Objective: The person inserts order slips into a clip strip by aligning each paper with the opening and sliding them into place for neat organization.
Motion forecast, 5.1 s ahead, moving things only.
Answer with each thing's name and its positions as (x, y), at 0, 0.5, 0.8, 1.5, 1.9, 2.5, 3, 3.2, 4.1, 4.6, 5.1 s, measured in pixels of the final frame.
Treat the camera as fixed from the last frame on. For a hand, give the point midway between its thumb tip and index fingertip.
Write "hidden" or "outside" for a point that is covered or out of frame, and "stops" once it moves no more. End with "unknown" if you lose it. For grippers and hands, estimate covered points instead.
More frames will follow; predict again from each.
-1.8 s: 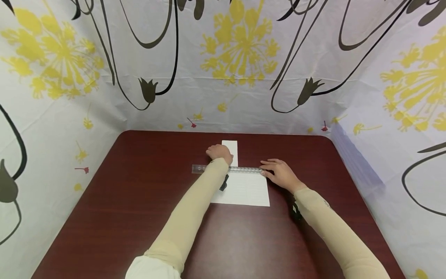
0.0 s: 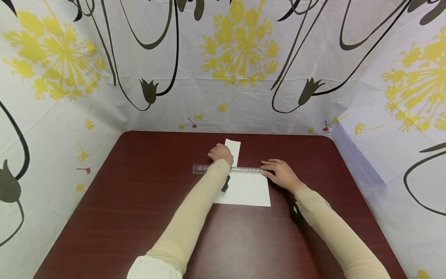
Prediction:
small white order slip: (231, 153) (232, 153) (231, 153) (231, 152) (231, 151) (232, 146) (232, 143) (231, 142) (225, 140) (220, 138) (217, 136)
left hand: (230, 153) (230, 152) (228, 152) (225, 150) (225, 151) (226, 149) (226, 145) (225, 144) (219, 138) (215, 135) (212, 136)

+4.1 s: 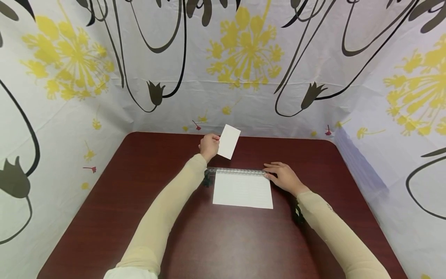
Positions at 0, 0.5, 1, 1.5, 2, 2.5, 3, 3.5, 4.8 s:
small white order slip: (229, 142) (224, 139) (221, 138) (212, 138) (199, 141) (192, 146) (189, 150) (187, 156) (181, 173)
left hand: (223, 140) (219, 137) (216, 137) (207, 139) (194, 143) (187, 148) (184, 153) (182, 158) (175, 175)

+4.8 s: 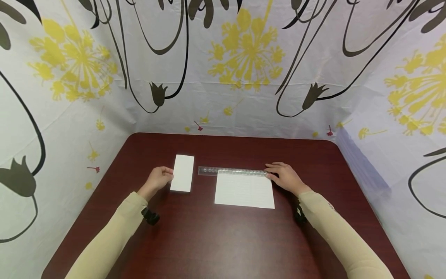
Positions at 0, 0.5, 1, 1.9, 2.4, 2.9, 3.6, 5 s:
small white order slip: (183, 173) (182, 177) (184, 182) (187, 183) (188, 184) (189, 184) (191, 183) (193, 185)
left hand: (177, 175) (177, 180) (178, 183) (182, 184) (183, 184) stops

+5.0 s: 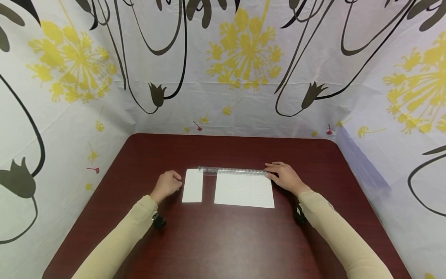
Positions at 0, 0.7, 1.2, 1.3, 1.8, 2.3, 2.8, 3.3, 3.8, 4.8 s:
left hand: (185, 181) (202, 187) (204, 191) (204, 191) (204, 191) (205, 191) stops

